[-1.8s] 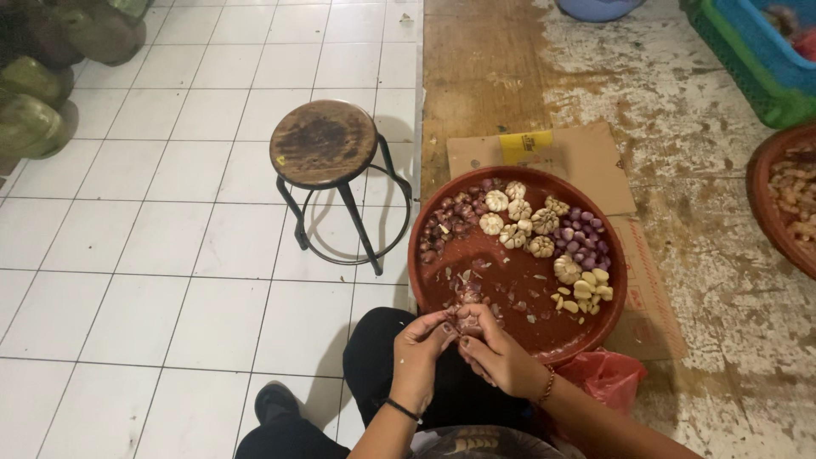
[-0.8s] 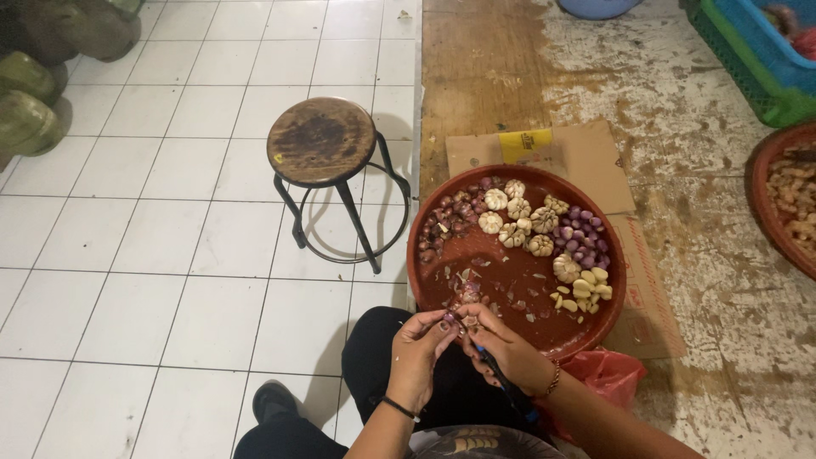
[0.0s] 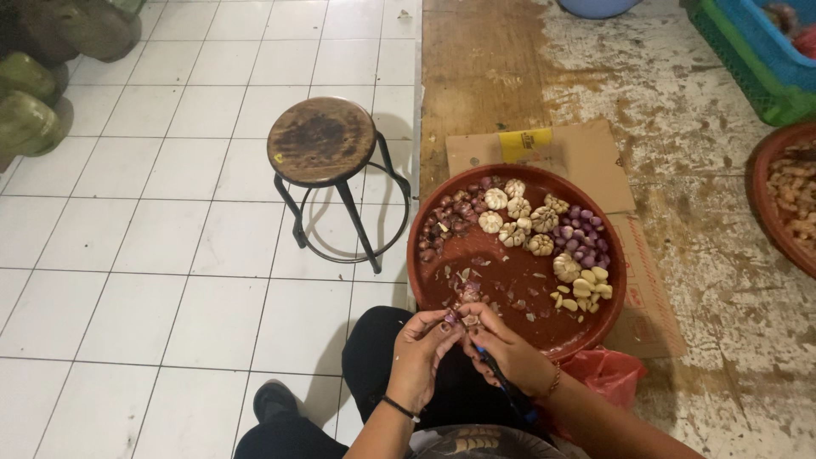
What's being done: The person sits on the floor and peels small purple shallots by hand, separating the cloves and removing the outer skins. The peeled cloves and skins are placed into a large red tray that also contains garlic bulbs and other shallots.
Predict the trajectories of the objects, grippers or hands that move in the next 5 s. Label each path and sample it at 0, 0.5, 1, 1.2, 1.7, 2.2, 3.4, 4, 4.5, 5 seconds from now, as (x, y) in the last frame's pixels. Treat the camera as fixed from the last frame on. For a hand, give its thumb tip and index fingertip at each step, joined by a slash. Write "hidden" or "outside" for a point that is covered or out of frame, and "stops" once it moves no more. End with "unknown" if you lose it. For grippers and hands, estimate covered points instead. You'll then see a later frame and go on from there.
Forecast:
knife with black and blue handle: (486, 357) (460, 329) (485, 359) (487, 357) (486, 354) (486, 355) hidden (474, 312) (466, 325) (486, 357)
right hand: (477, 333)/(457, 318) (467, 335)/(454, 323) (473, 332)/(455, 318) (475, 330)/(457, 318) (476, 330)/(460, 316) (473, 329)/(457, 317) (485, 316)/(477, 298) (482, 323)/(482, 305) (471, 335)/(462, 316) (473, 333)/(461, 319)

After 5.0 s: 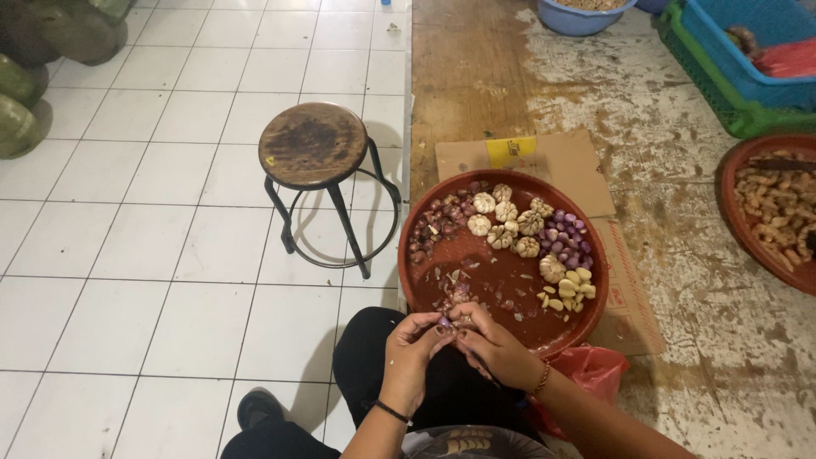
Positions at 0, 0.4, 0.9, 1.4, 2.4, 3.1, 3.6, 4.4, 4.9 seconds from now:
knife with black and blue handle: (476, 357) (477, 357) (476, 354) (481, 349) (467, 330) stops
left hand: (440, 326)/(442, 317) (439, 326)/(441, 317) (441, 329)/(443, 312) (437, 327)/(443, 312) (455, 328)/(454, 319) (454, 324)/(458, 310) (454, 324)/(458, 317) stops
right hand: (463, 333)/(451, 320) (464, 333)/(450, 319) (465, 330)/(451, 322) (473, 327)/(460, 315) (476, 333)/(462, 318) (491, 320)/(476, 303) (481, 344)/(470, 313) (483, 349)/(472, 330) (475, 332)/(462, 319)

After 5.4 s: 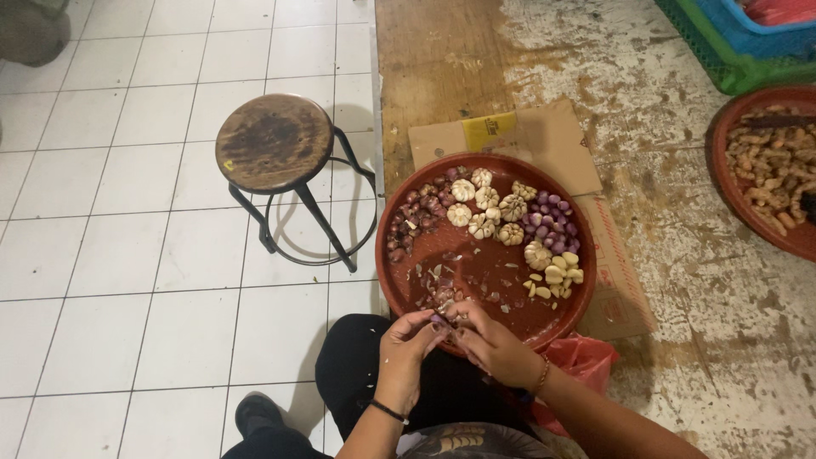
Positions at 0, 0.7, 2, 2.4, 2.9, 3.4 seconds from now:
knife with black and blue handle: (453, 328) (451, 325) (479, 351) (448, 328) (450, 327) (480, 345)

